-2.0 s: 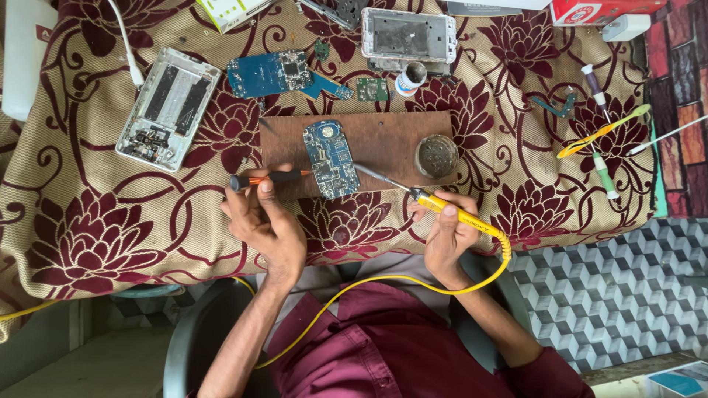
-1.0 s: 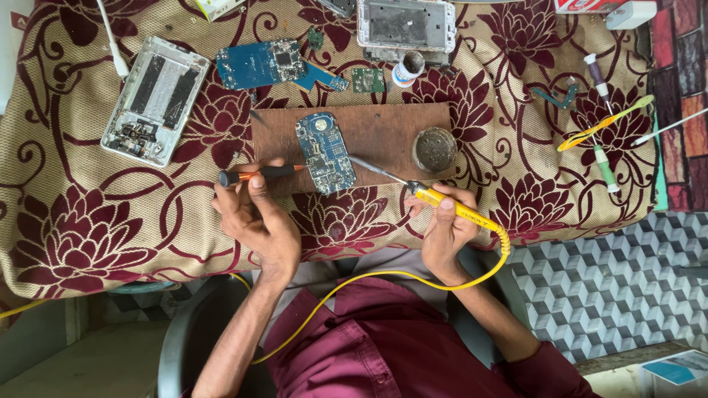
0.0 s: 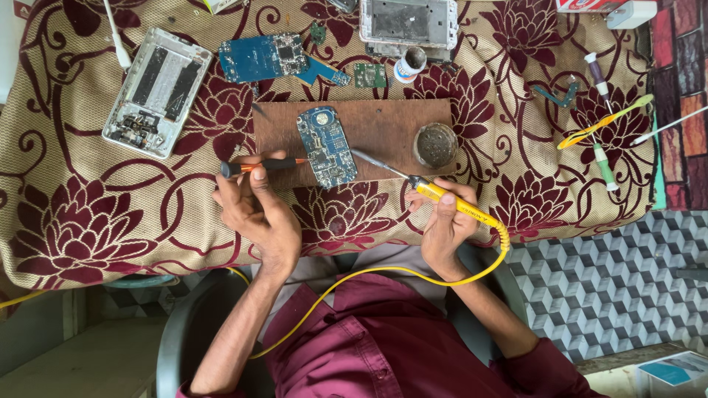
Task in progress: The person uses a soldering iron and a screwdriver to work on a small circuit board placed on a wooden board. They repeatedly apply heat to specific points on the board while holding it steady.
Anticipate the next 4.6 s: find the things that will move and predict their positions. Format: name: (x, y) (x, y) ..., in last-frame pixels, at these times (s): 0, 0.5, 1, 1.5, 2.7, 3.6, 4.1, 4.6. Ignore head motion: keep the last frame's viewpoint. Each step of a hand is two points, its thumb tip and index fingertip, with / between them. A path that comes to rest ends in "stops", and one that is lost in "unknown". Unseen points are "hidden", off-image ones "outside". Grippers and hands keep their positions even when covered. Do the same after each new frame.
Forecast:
blue circuit board with round silver disc: (326, 147) (326, 147) (326, 147) (326, 147) (331, 144) (342, 153) (339, 148) (335, 149)
left hand: (256, 168)/(258, 162) (250, 170)/(252, 159) (255, 167)/(257, 159) (253, 165)/(256, 158) (252, 161)/(252, 155) (271, 171)/(269, 161) (265, 167)/(266, 159) (265, 165)/(266, 161)

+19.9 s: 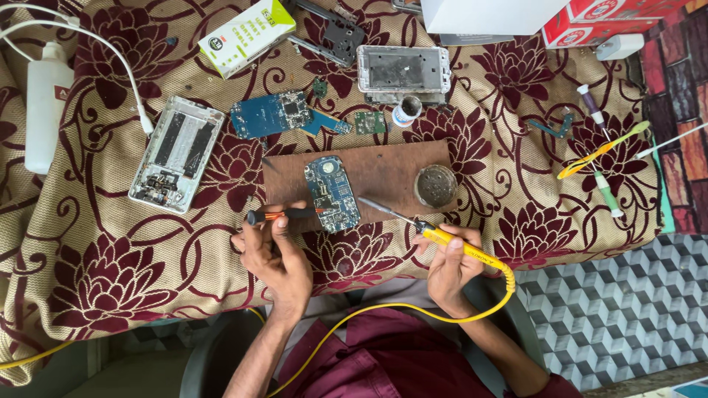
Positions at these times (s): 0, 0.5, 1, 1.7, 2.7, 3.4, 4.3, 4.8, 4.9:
yellow soldering iron: (436, 234) (440, 240) (461, 248) (474, 254) (433, 218) (428, 230) (432, 224) (434, 220) (441, 222)
black and orange screwdriver: (284, 214) (284, 216) (283, 221) (301, 232) (290, 222) hidden (316, 219) stops
blue circuit board with round silver disc: (332, 195) (334, 195) (335, 198) (335, 205) (344, 202) (346, 187) stops
left hand: (279, 218)/(281, 210) (278, 221)/(280, 213) (279, 221)/(278, 215) (299, 232)/(299, 226) (287, 228)/(287, 229) (303, 239)/(314, 228) (265, 265)/(266, 235) (230, 286)/(220, 257) (228, 285)/(217, 256)
right hand: (457, 240)/(441, 228) (458, 258)/(455, 234) (482, 258)/(471, 246) (487, 278)/(486, 253) (447, 229)/(436, 207) (438, 233)/(430, 222) (443, 227)/(430, 216) (449, 225)/(436, 214) (457, 226)/(443, 213)

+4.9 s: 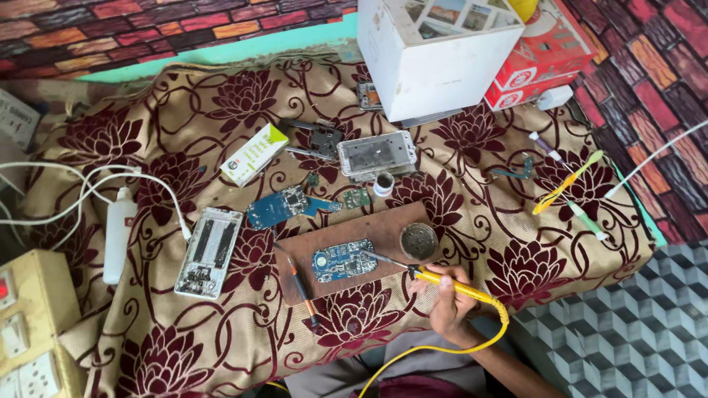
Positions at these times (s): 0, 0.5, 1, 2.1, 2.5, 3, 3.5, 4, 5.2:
yellow soldering iron: (430, 276) (425, 271) (421, 275) (421, 281) (424, 275) (446, 268) (443, 267) (444, 268) (410, 245)
black and orange screwdriver: (301, 287) (301, 287) (301, 287) (276, 279) stops
left hand: (241, 367)/(226, 338) (239, 358)/(222, 329) (273, 347)/(276, 313) (268, 283)/(274, 277) (279, 281)/(283, 276) (272, 279)/(277, 279) stops
right hand: (445, 277)/(431, 268) (437, 287)/(429, 264) (432, 283)/(424, 269) (437, 287)/(422, 273) (446, 279)/(428, 268) (475, 262)/(453, 262) (467, 261)/(446, 262) (466, 260)/(446, 261) (402, 237)/(417, 256)

